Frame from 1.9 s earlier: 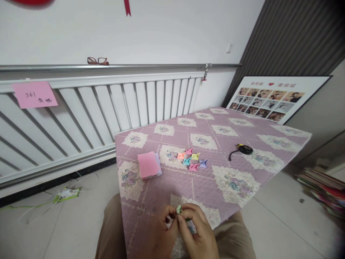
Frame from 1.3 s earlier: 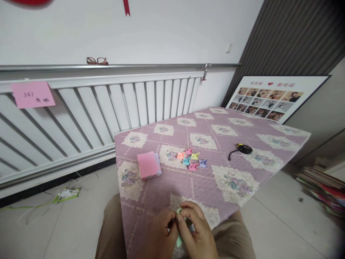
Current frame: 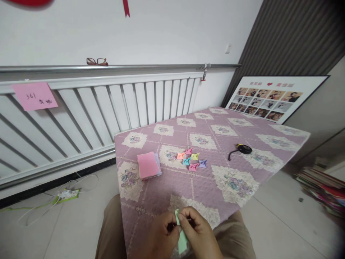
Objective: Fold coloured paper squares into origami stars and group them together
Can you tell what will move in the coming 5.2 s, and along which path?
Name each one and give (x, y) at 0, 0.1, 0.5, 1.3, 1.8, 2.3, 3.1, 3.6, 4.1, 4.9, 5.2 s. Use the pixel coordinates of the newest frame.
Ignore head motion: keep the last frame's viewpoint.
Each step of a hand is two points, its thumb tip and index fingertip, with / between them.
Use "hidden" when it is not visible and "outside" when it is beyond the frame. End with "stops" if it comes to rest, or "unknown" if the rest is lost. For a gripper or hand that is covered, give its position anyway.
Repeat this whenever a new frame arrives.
light green origami paper: (181, 232) (181, 233) (181, 231) (176, 229) (174, 239) (176, 234) (172, 243) (177, 237) (175, 240) (178, 219) (177, 225)
left hand: (177, 226)/(180, 231) (177, 227)/(181, 230) (177, 227)/(181, 229) (175, 214)/(175, 217) (176, 217)/(173, 224) (174, 217)/(173, 228) (176, 218)/(171, 230) (173, 218)/(172, 227) unknown
right hand: (178, 213)/(180, 222) (178, 213)/(179, 223) (179, 214)/(183, 226) (179, 214)/(180, 225) (178, 213)/(176, 220) (179, 215)/(179, 223) (179, 217)/(179, 225) (179, 214)/(178, 224) (175, 219)/(181, 232) (187, 212)/(187, 215) (182, 219)/(180, 215)

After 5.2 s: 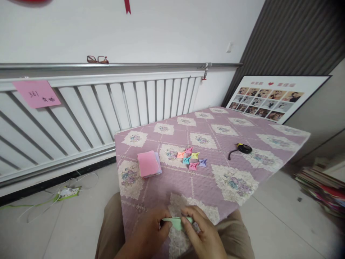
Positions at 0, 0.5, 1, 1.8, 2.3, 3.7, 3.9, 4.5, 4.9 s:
light green origami paper: (177, 222) (171, 227) (172, 231) (171, 232) (171, 230) (175, 224) (174, 225) (172, 233) (174, 225)
left hand: (168, 223)/(170, 227) (169, 210)/(167, 217) (169, 206)/(168, 215) (169, 206)/(168, 215) unknown
right hand: (182, 217)/(180, 213) (172, 223)/(177, 233) (174, 221)/(177, 231) (176, 226)/(175, 233) (182, 234)/(172, 237) (179, 218)/(183, 226) (177, 220)/(182, 225) (174, 219)/(180, 231) (176, 214)/(181, 227)

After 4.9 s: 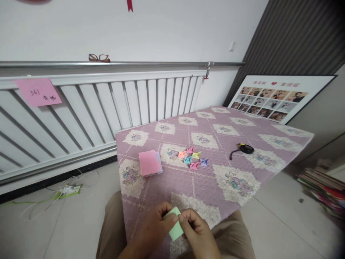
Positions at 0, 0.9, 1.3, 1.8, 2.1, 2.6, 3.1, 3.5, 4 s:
light green origami paper: (175, 224) (178, 219) (175, 224) (171, 215) stops
left hand: (175, 215)/(173, 218) (176, 231)/(177, 232) (168, 220)/(171, 217) (165, 211)/(166, 211) (164, 211)/(165, 211) (164, 210)/(167, 210) (164, 211)/(166, 213) (166, 212)/(165, 217) (163, 215)/(163, 218)
right hand: (178, 213)/(182, 227) (181, 205)/(183, 216) (176, 208)/(177, 216) (176, 205)/(173, 208) (177, 209)/(174, 204) (178, 213)/(175, 209) (179, 214)/(177, 215) (179, 214)/(179, 220) (181, 217)/(178, 221)

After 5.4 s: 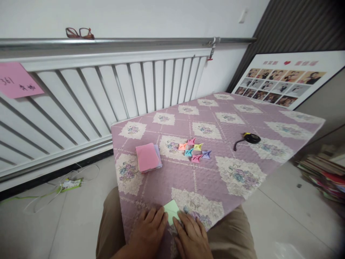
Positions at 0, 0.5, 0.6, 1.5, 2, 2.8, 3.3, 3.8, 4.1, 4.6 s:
left hand: (163, 228)/(168, 214) (166, 214)/(165, 216) (166, 210)/(166, 210) (166, 213)/(167, 212) (166, 208)/(166, 211) (162, 222)/(165, 225) (162, 217)/(162, 222) (161, 216)/(161, 221) (160, 216)/(161, 219) (170, 223)/(172, 220)
right hand: (183, 233)/(173, 219) (178, 216)/(176, 220) (178, 212)/(177, 217) (180, 213)/(179, 211) (180, 209)/(175, 211) (180, 222)/(179, 225) (179, 215)/(180, 220) (178, 214)/(181, 221) (178, 214)/(181, 220) (181, 227)/(171, 216)

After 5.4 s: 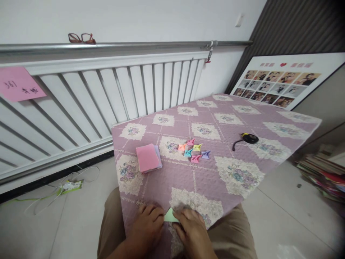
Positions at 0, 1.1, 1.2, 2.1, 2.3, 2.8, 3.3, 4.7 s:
light green origami paper: (171, 216) (170, 209) (171, 211) (174, 230) (175, 236) (176, 236) (177, 241) (175, 228)
left hand: (162, 222)/(165, 219) (168, 211)/(170, 209) unknown
right hand: (178, 222)/(172, 215) (174, 211)/(175, 221) (173, 213)/(174, 222) (177, 223)/(172, 229) (179, 229)/(174, 234) (176, 226)/(179, 231) (181, 243)/(171, 246) (178, 224)/(185, 235)

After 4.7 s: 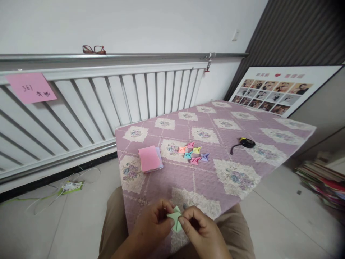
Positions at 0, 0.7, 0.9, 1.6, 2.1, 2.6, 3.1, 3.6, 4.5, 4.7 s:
left hand: (175, 221)/(171, 216) (179, 224)/(174, 229) (181, 228)/(177, 230) (177, 227)/(178, 235) (176, 232)/(177, 237) (169, 211)/(166, 221) (167, 217)/(170, 216) (165, 213)/(168, 214) stops
right hand: (178, 216)/(185, 226) (180, 216)/(180, 221) (180, 211)/(182, 222) (182, 207)/(184, 220) (180, 207)/(183, 221) (174, 211)/(177, 222) (174, 214)/(176, 220) (177, 215)/(172, 214) (176, 216)/(174, 217) (176, 216)/(175, 218)

